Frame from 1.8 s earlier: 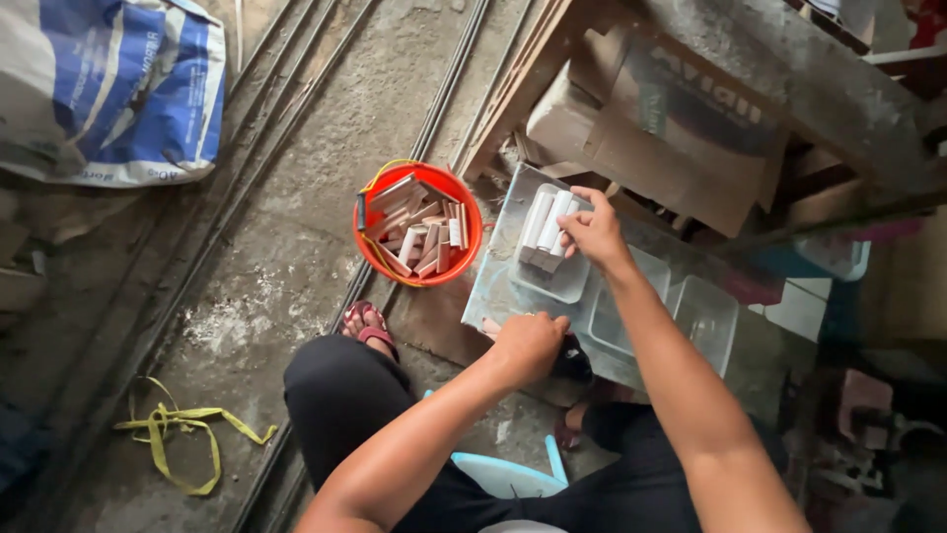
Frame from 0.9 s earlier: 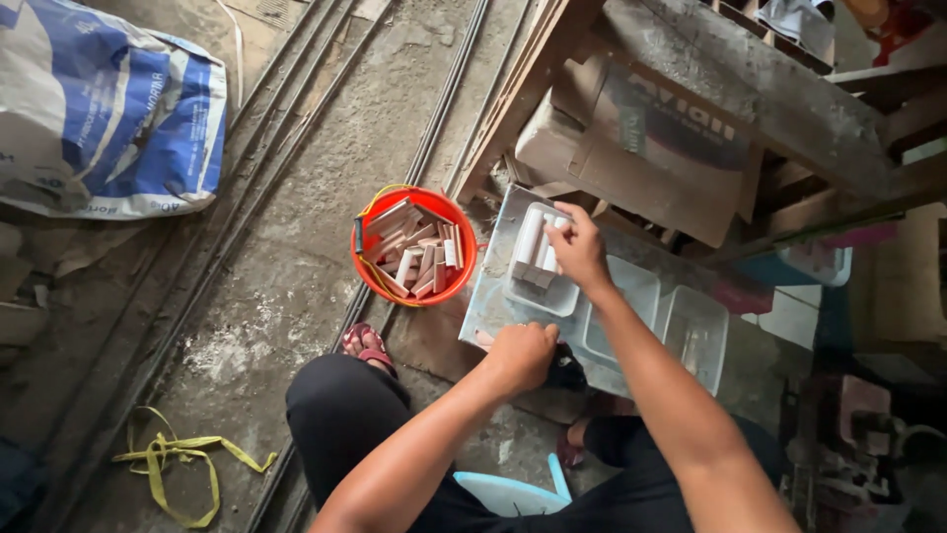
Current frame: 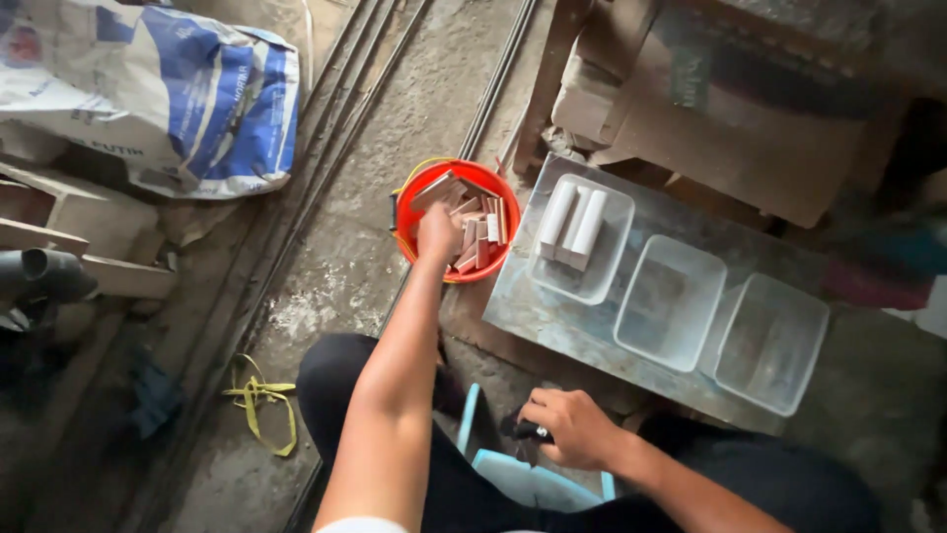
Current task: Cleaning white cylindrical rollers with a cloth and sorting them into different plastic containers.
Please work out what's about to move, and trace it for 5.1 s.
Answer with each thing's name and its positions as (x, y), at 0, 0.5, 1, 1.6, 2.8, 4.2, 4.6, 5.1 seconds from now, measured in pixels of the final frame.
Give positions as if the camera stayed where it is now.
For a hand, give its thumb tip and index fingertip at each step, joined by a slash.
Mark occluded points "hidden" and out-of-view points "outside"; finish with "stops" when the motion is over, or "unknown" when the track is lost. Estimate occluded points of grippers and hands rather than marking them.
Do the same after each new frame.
dark cleaning cloth: (524, 429) (527, 412) (557, 375) (601, 298) (551, 323) (578, 311) (597, 301) (646, 281)
white roller piece: hidden hidden (452, 191) (564, 302) (572, 306) (564, 334) (572, 343) (586, 331)
left hand: (452, 217)/(450, 211) (450, 245)/(436, 234) (459, 173)/(465, 181) (531, 240)/(601, 256) (517, 265)/(589, 275) (535, 271)/(587, 280) (540, 282)/(591, 296) (588, 302)/(609, 283)
right hand: (541, 440)/(526, 426) (544, 439)/(536, 414) (568, 404)/(537, 345) (589, 317)/(606, 274) (527, 362)/(552, 322) (552, 337)/(582, 305) (574, 324)/(597, 287) (643, 290)/(664, 281)

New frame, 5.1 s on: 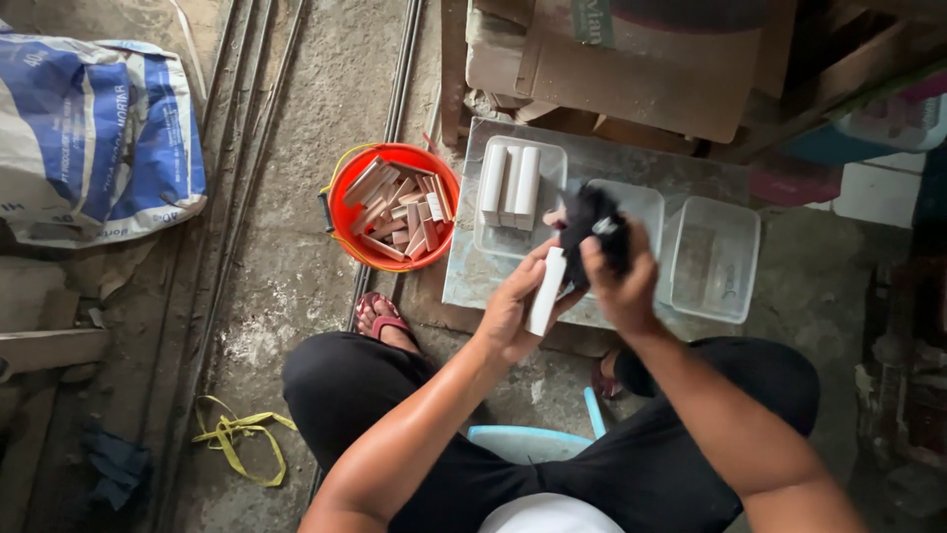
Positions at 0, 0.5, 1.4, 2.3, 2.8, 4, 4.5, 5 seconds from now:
dark cleaning cloth: (592, 230) (545, 249) (520, 326) (547, 357) (574, 295) (585, 318) (560, 309) (531, 376)
white roller piece: (546, 292) (526, 296) (488, 261) (531, 299) (582, 232) (519, 179) stops
left hand: (541, 263)/(557, 239) (519, 248)/(548, 239) (469, 225)/(484, 207) (527, 254)/(546, 244) (592, 323)/(577, 267) (575, 348)/(573, 304) (567, 319)/(547, 311) (402, 214)/(391, 218)
right hand: (591, 239)/(609, 226) (545, 268)/(562, 221) (524, 344)/(525, 321) (518, 305)/(519, 305) (574, 245)/(575, 261) (520, 188)/(531, 160) (545, 335)/(531, 275) (547, 381)/(518, 362)

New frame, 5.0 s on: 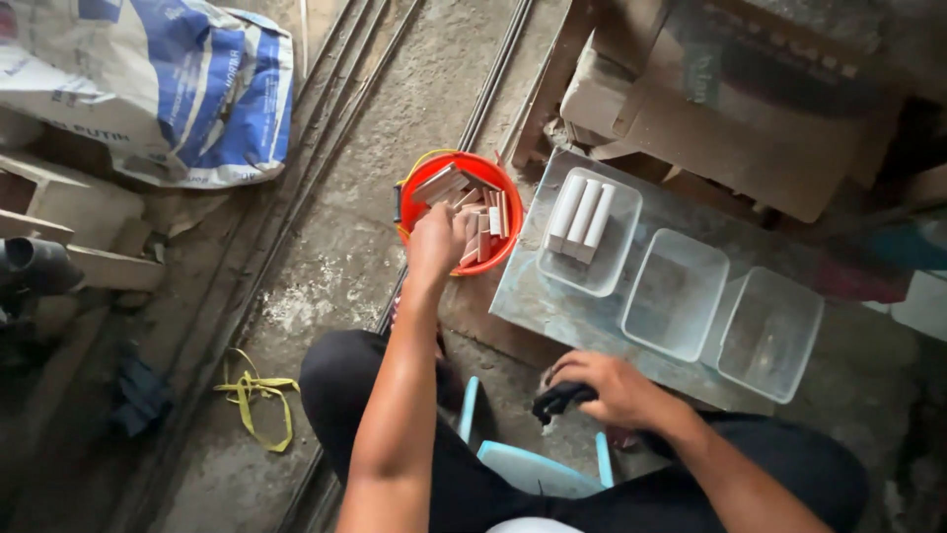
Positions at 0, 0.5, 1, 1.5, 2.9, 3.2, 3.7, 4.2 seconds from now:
dark cleaning cloth: (561, 400) (554, 410) (553, 405) (592, 368) (556, 326) (588, 279) (562, 319) (603, 277)
white roller piece: hidden hidden (455, 227) (480, 246) (564, 268) (563, 304) (565, 268) (571, 308)
left hand: (470, 217)/(457, 219) (467, 234)/(470, 212) (451, 207)/(447, 209) (484, 215)/(494, 195) (505, 228)/(582, 227) (522, 243)/(596, 243) (505, 238)/(583, 229) (530, 251)/(602, 257)
right hand: (576, 408)/(551, 383) (577, 423)/(559, 399) (572, 422)/(553, 393) (579, 367)/(572, 350) (541, 328)/(545, 304) (575, 275)/(585, 259) (547, 313)/(555, 298) (592, 278)/(603, 261)

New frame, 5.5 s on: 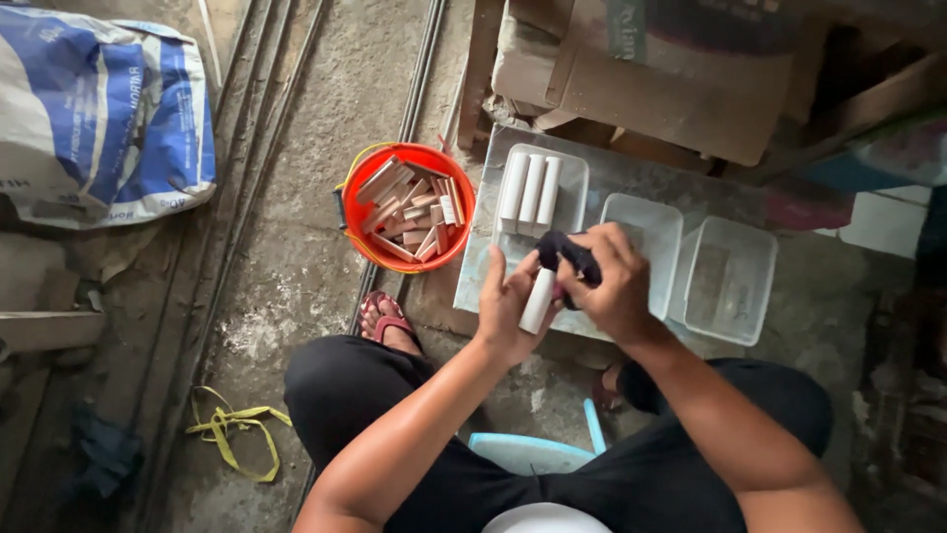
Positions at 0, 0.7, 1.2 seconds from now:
dark cleaning cloth: (570, 259) (539, 290) (602, 237)
white roller piece: (539, 299) (535, 284) (539, 276)
left hand: (489, 250)/(557, 241) (481, 239)/(553, 235) (524, 239)/(562, 226)
right hand: (554, 267)/(561, 249) (530, 297)/(536, 280) (604, 235)/(615, 205)

